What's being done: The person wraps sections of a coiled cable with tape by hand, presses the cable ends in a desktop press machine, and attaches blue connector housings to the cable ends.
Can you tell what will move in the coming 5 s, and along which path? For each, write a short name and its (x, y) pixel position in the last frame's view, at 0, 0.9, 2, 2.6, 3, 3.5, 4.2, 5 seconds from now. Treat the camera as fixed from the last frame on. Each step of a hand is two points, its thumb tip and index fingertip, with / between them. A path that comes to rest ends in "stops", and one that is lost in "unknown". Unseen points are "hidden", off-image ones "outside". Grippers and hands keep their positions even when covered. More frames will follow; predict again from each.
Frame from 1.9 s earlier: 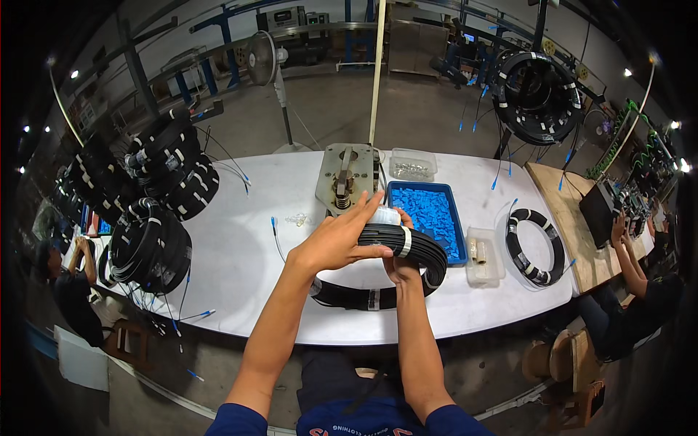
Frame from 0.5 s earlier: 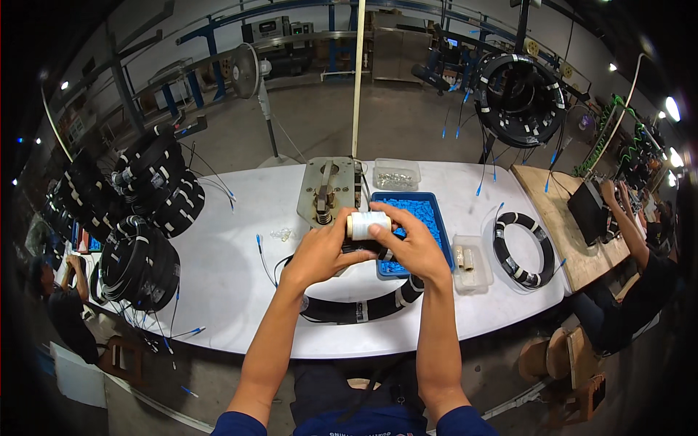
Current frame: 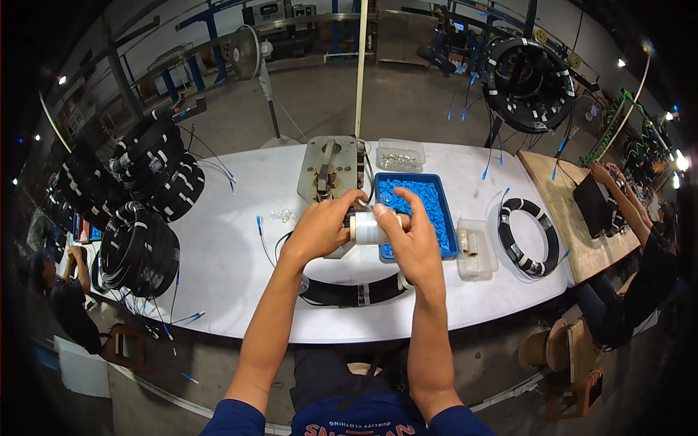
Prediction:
roll of clear wrapping tape: (372, 228) (363, 268) (352, 266) hidden hidden hidden hidden (360, 263)
left hand: (360, 226)/(361, 198) (360, 241)/(364, 209) (368, 254)/(355, 224) (361, 252)/(358, 228) (357, 246)/(359, 229) (361, 247)/(363, 230) (362, 237)/(362, 225) (350, 223)/(353, 212)
right hand: (380, 208)/(393, 200) (376, 253)/(360, 249) (354, 260)/(345, 252) (357, 251)/(359, 233) (363, 222)/(360, 214) (365, 244)/(365, 234) (345, 254)/(345, 231) (381, 253)/(379, 215)

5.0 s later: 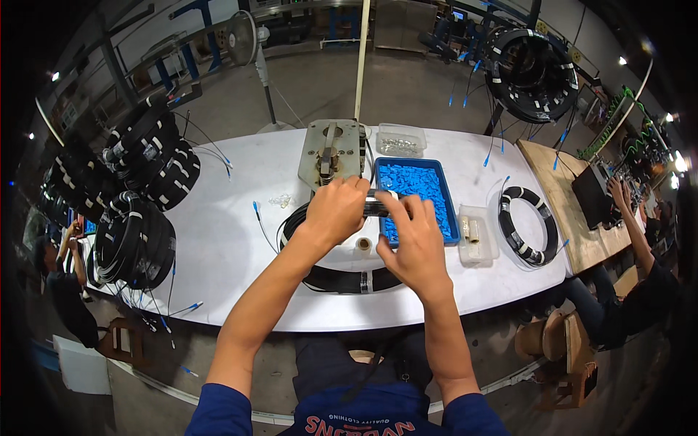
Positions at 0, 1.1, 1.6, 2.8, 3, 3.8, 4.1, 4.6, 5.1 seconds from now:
coil of black cable: (354, 245) (358, 244) (357, 248) (342, 251) (346, 250) (344, 250) (349, 251) (380, 256) (374, 251)
left hand: (355, 207)/(358, 195) (323, 232)/(320, 205) (318, 239)/(319, 214) (314, 230)/(311, 205) (312, 228)/(311, 206) (329, 231)/(332, 202) (338, 235)/(332, 208) (381, 244)/(384, 221) (359, 222)/(357, 205)
right hand: (388, 238)/(387, 199) (408, 240)/(411, 216) (410, 246)/(417, 225) (374, 239)/(377, 198) (387, 239)/(395, 205) (405, 236)/(398, 205) (406, 237)/(402, 204) (435, 250)/(445, 227) (425, 248)/(448, 216)

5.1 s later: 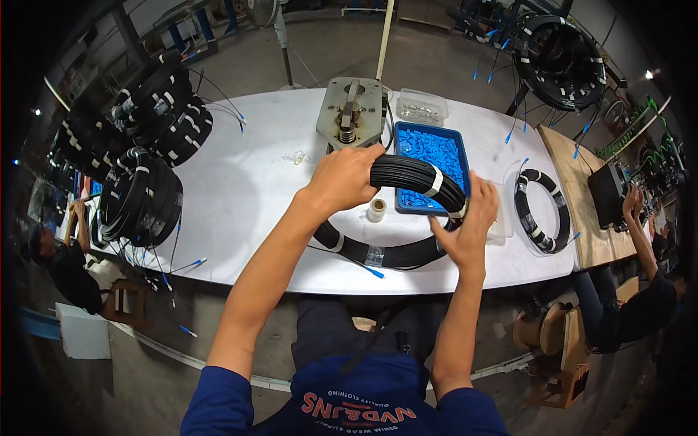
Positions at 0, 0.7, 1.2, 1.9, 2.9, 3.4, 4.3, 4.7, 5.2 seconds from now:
roll of clear wrapping tape: (376, 209) (374, 211) (400, 204) (392, 204) (404, 174) (409, 162) (407, 157) (407, 157) (412, 158)
left hand: (375, 180)/(375, 163) (364, 184)/(379, 158) (406, 203)/(405, 153) (411, 196)/(399, 160) (410, 195)/(407, 157) (411, 199)/(406, 160) (416, 203)/(412, 135) (411, 206)/(416, 157) (418, 210)/(410, 121)
right hand: (442, 214)/(468, 183) (374, 219)/(382, 200) (412, 218)/(417, 206) (403, 210)/(412, 202) (392, 189)/(396, 173) (402, 178)/(408, 158) (418, 182)/(408, 163) (424, 177)/(412, 161) (430, 175)/(413, 156)

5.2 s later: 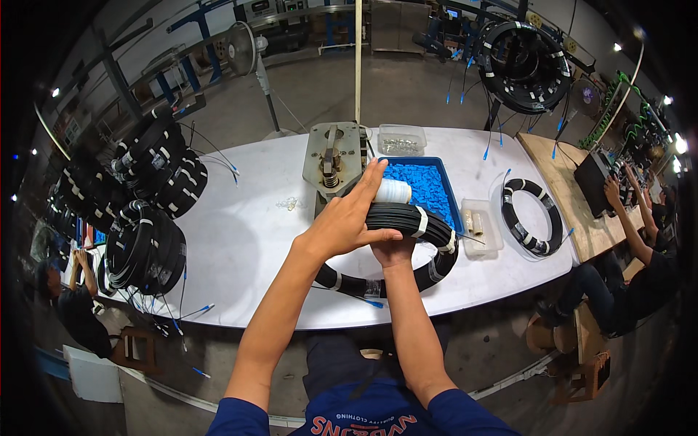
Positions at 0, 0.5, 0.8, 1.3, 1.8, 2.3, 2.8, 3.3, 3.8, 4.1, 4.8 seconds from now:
roll of clear wrapping tape: (392, 193) (386, 190) (388, 189) (389, 186) (388, 203) (388, 249) (384, 271) stops
left hand: (401, 240)/(383, 161) (397, 238)/(379, 174) (395, 235)/(378, 173) (387, 230)/(376, 170) (369, 215)/(363, 165) (394, 223)/(369, 190) (393, 224)/(369, 196) (393, 227)/(372, 199) (394, 233)/(379, 199) stops
right hand: (411, 206)/(393, 190) (398, 220)/(380, 211) (398, 212)/(404, 206) (375, 186)/(410, 153) (370, 199)/(415, 158) (369, 245)/(411, 213) (375, 252)/(405, 236) (388, 248)/(383, 234) (387, 245)/(381, 233) (369, 261)/(384, 246) (381, 265)/(389, 247)

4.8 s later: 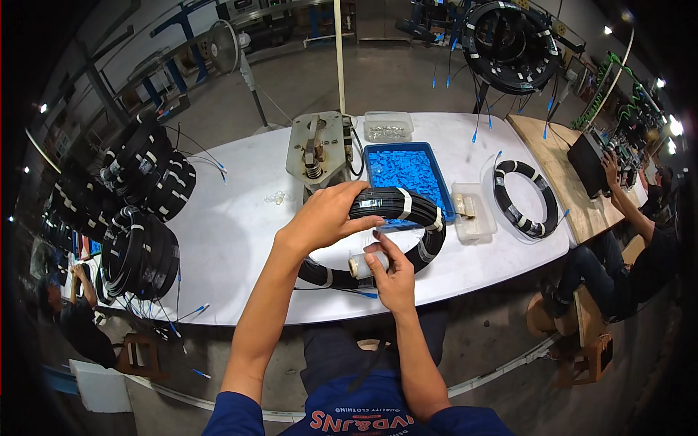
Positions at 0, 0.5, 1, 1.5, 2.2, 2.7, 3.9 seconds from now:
roll of clear wrapping tape: (369, 264) (374, 273) (369, 272) (366, 266) (371, 253) (366, 253) (365, 163)
left hand: (382, 225)/(366, 189) (383, 222)/(368, 187) (374, 227)/(371, 187) (365, 225)/(368, 187) (358, 226)/(364, 189) (358, 228)/(364, 190) (357, 252)/(373, 210)
right hand: (368, 255)/(376, 235) (379, 253)/(376, 231) (375, 239)/(372, 223) (373, 248)/(368, 241) (361, 249)/(374, 233) (354, 254)/(361, 245) (361, 161)/(359, 154)

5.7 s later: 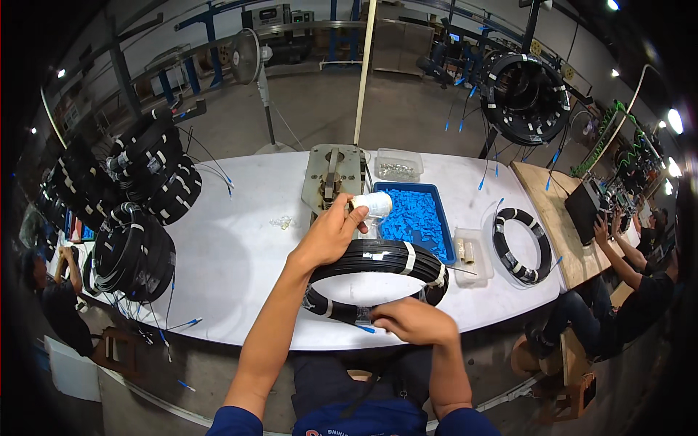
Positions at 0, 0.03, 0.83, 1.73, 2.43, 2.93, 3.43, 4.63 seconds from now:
coil of black cable: (375, 281) (377, 282) (377, 281) (369, 276) (373, 278) (373, 278) (364, 269) (365, 274)
roll of clear wrapping tape: (372, 205) (374, 205) (404, 182) (391, 263) (385, 276) (382, 269) (353, 332) (367, 285)
left hand: (366, 207)/(362, 204) (367, 207)/(362, 204) (393, 255)/(375, 204) (367, 263)/(393, 222) (373, 256)/(402, 226) (372, 259)/(404, 226) (370, 241)/(385, 208) (376, 249)/(385, 217)
right hand: (380, 318)/(380, 308) (386, 324)/(386, 317) (391, 184)/(397, 180) (365, 277)/(401, 253) (359, 284)/(402, 264) (351, 279)/(394, 257) (335, 338)/(366, 317) (365, 296)/(374, 270)

